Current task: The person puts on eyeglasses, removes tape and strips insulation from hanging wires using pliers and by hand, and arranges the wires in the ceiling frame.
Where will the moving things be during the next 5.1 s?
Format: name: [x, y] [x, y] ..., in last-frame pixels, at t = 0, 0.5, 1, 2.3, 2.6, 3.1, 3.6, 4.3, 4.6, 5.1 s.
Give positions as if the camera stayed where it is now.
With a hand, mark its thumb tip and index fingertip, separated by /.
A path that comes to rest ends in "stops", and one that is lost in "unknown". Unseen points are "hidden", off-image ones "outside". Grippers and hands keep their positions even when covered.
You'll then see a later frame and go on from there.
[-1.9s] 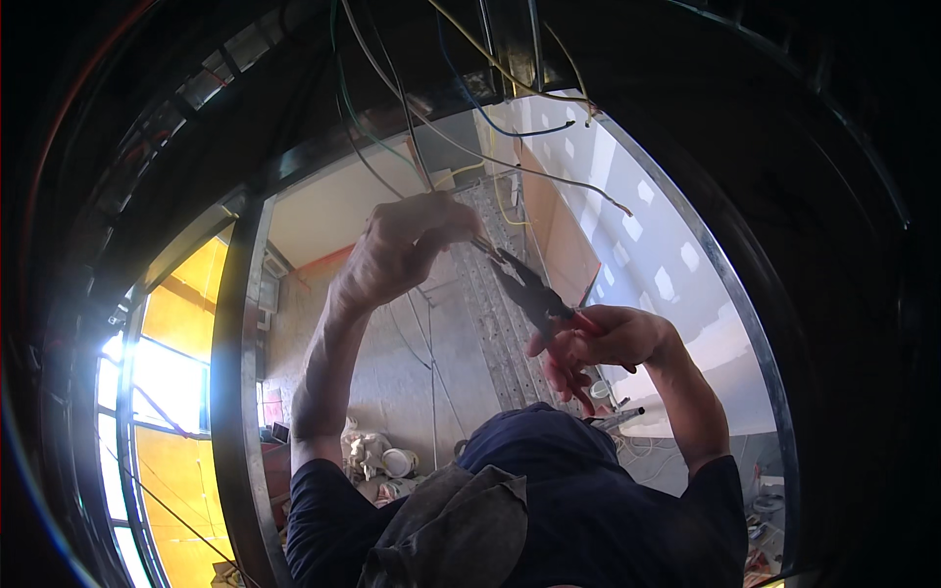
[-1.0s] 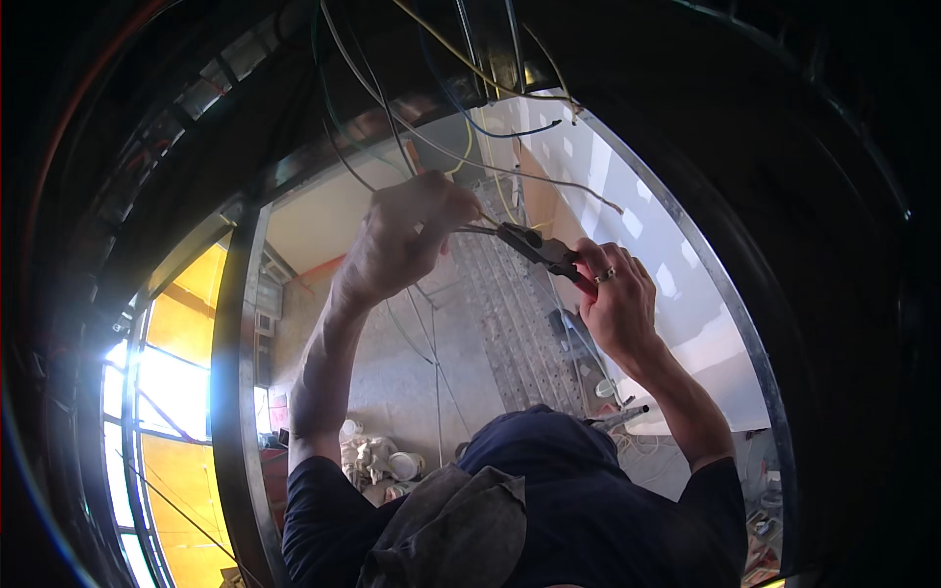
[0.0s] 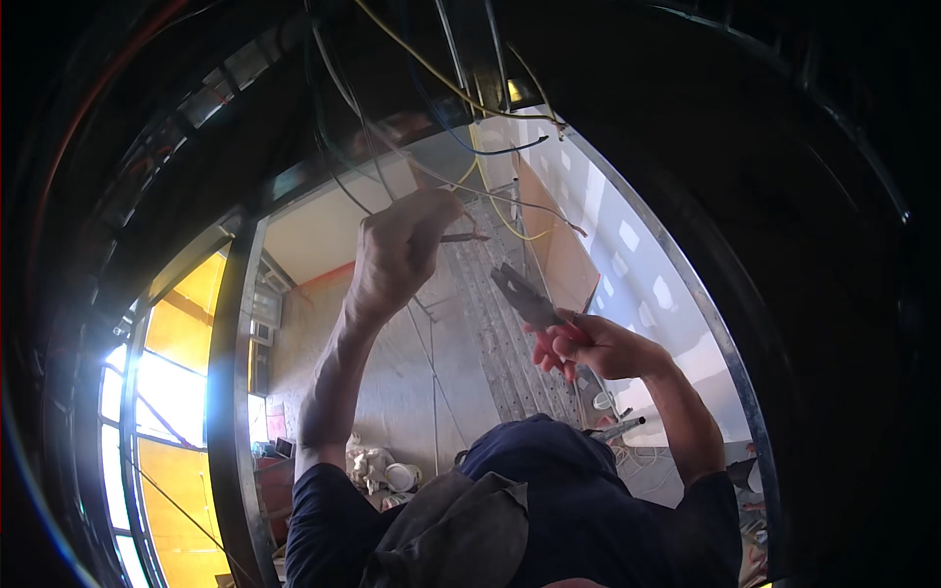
red-handled pliers: [543, 318] [536, 318] [525, 319] [549, 192] [534, 239] [489, 338] [516, 318] [573, 99] [613, 101] [658, 106]
white wire: [409, 159] [409, 159] [409, 159] [409, 159] [409, 159] [409, 159] [409, 159] [387, 133] [389, 158] [343, 163]
black wire: [348, 194] [360, 191] [360, 201] [323, 208] [397, 181] [397, 181] [397, 181] [397, 181] [413, 195] [382, 201]
green wire: [340, 167] [340, 167] [340, 167] [340, 167] [340, 167] [340, 167] [340, 167] [355, 215] [360, 228] [397, 246]
left hand: [443, 212]/[447, 208] [446, 220]/[455, 220] [431, 229]/[441, 230] [428, 240]/[406, 181] [430, 255]/[428, 226] [443, 324]/[446, 317] [447, 309]/[455, 297] [308, 72]/[322, 60] [321, 79]/[340, 77] [312, 82]/[332, 69]
right hand: [557, 344]/[532, 330] [553, 339]/[514, 348] [528, 340]/[518, 354] [483, 261]/[495, 239] [495, 298]/[506, 278] [487, 364]/[493, 351] [507, 341]/[514, 336] [566, 67]/[551, 71] [576, 13]/[609, 37] [569, 55]/[589, 52]

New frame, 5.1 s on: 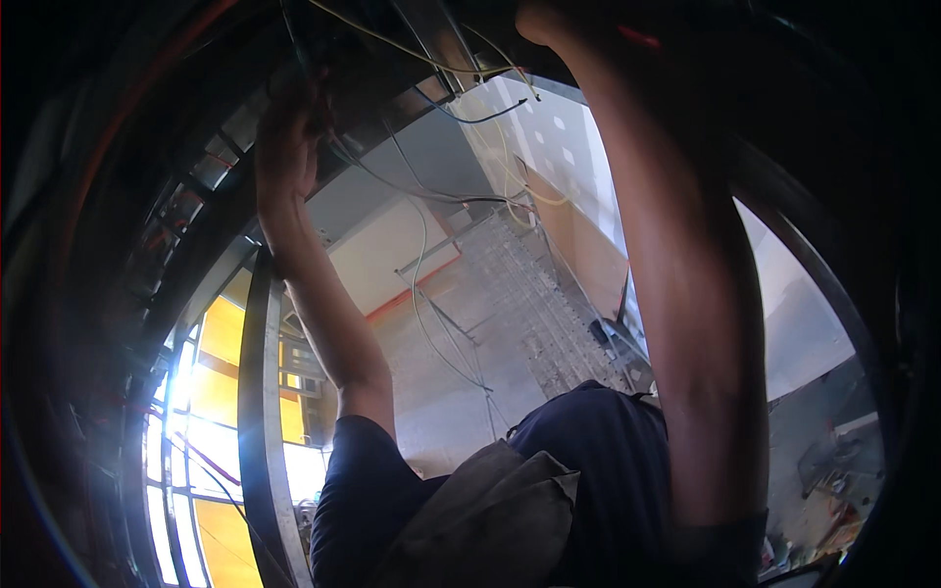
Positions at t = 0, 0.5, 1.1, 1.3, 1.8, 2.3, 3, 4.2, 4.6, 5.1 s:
white wire: [350, 154] [318, 175] [283, 141] [287, 142] [308, 181] [329, 187] [357, 224] [335, 216] [338, 197] [331, 193]
black wire: [397, 184] [361, 199] [339, 204] [341, 200] [382, 170] [427, 141] [427, 141] [379, 123] [387, 118] [378, 124]
green wire: [422, 228] [371, 232] [410, 249] [400, 251] [427, 278] [421, 270] [494, 255] [396, 188] [396, 188] [393, 202]
left hand: [306, 88]/[323, 76] [295, 112]/[295, 99] [296, 117]/[285, 93] [289, 146]/[299, 126] [321, 214]/[338, 200] [356, 237]/[372, 217] [365, 248]/[386, 241] [356, 235]/[369, 232] [345, 204]/[354, 190] [354, 180]/[364, 181]
right hand: [541, 12]/[559, 7] [358, 80]/[368, 64] outside outside [388, 203]/[392, 154] [396, 226]/[387, 223] [476, 215]/[459, 215] [405, 141]/[399, 121] [398, 136]/[388, 91] [369, 121]/[372, 102]

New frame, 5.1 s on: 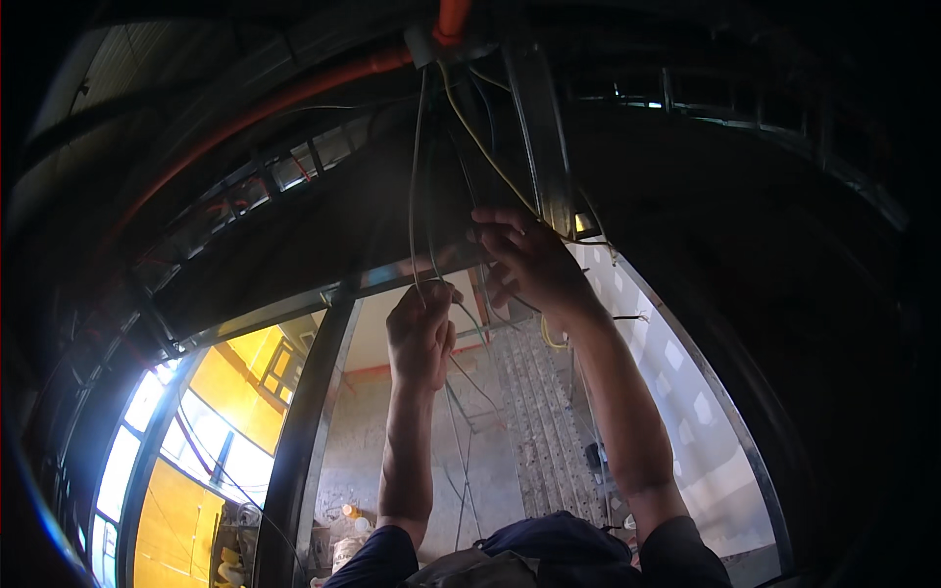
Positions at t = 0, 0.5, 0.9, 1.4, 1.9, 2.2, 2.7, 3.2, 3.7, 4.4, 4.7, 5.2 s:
white wire: [416, 282] [434, 282] [447, 269] [451, 269] [438, 264] [429, 267] [392, 258] [385, 264] [385, 268] [400, 261] [391, 262] [392, 262]
black wire: [485, 250] [485, 261] [502, 265] [511, 267] [508, 222] [492, 295] [444, 303] [431, 329] [438, 341] [449, 349] [437, 345] [434, 339]
green wire: [476, 326] [506, 349] [475, 250] [481, 245] [487, 312] [490, 348] [482, 329] [474, 310] stops
yellow wire: [500, 173] [500, 173] [500, 173] [500, 173] [500, 173] [500, 173] [500, 173] [500, 187] [462, 228] [411, 246] stops
yellow wire: [595, 219] [595, 219] [595, 219] [595, 219] [595, 219] [595, 219] [595, 219] [595, 219] [595, 219] [588, 198] [570, 195] [571, 192]
left hand: [444, 286]/[451, 287] [472, 283]/[454, 255] [487, 271]/[494, 262] [495, 273]/[493, 273] [454, 262]/[478, 262] [450, 264]/[464, 260] [407, 265]/[418, 277] [403, 277]/[414, 294] [404, 286]/[424, 295] [412, 277]/[425, 296] [405, 275]/[410, 302] [406, 276]/[417, 299]
right hand: [478, 242]/[482, 217] [465, 240]/[472, 225] [495, 235]/[489, 227] [496, 249]/[496, 229] [495, 241]/[503, 234] [477, 260]/[483, 247] [498, 275]/[500, 241] [538, 258]/[536, 215] [499, 295]/[482, 257] [576, 224]/[585, 201] [543, 195]/[561, 187] [488, 112]/[484, 95]

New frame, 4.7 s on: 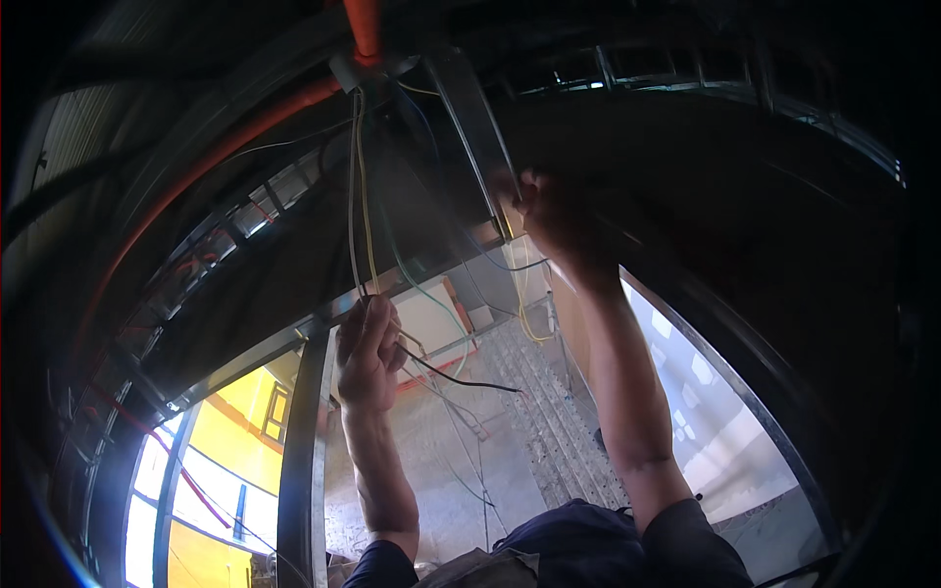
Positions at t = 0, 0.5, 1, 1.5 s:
black wire: [416, 359] [414, 355] [413, 349] [417, 339]
yellow wire: [522, 188] [521, 185] [507, 213] [477, 206]
left hand: [374, 297]/[383, 322] [375, 297]/[390, 318] [368, 299]/[381, 317] [391, 288]/[404, 299]
right hand: [495, 194]/[513, 183] [427, 123]/[421, 107] [408, 130]/[411, 142] [411, 117]/[418, 115]

